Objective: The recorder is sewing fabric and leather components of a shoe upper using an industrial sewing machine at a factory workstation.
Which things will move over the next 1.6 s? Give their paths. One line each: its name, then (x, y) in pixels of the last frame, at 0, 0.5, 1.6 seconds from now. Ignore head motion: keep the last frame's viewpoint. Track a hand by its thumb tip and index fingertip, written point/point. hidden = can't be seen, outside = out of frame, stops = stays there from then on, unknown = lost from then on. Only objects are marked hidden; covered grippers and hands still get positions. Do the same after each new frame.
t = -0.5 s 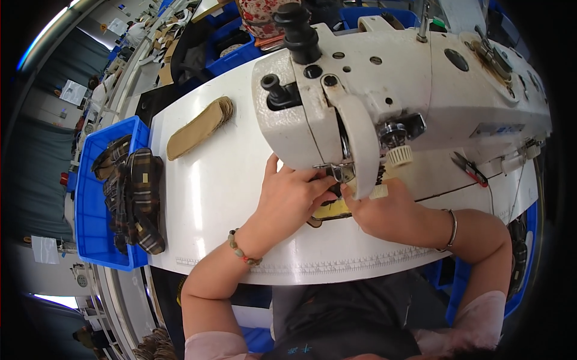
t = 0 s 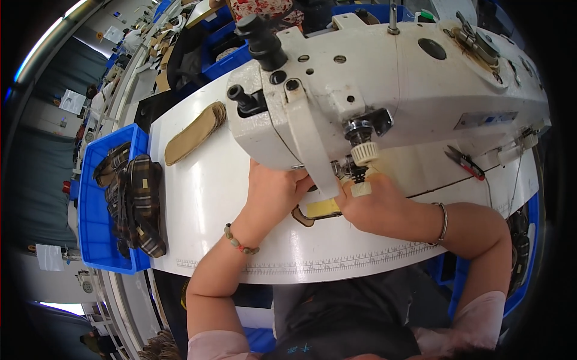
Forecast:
left hand: (318, 179)/(307, 171) (312, 179)/(316, 161) (304, 169)/(301, 155)

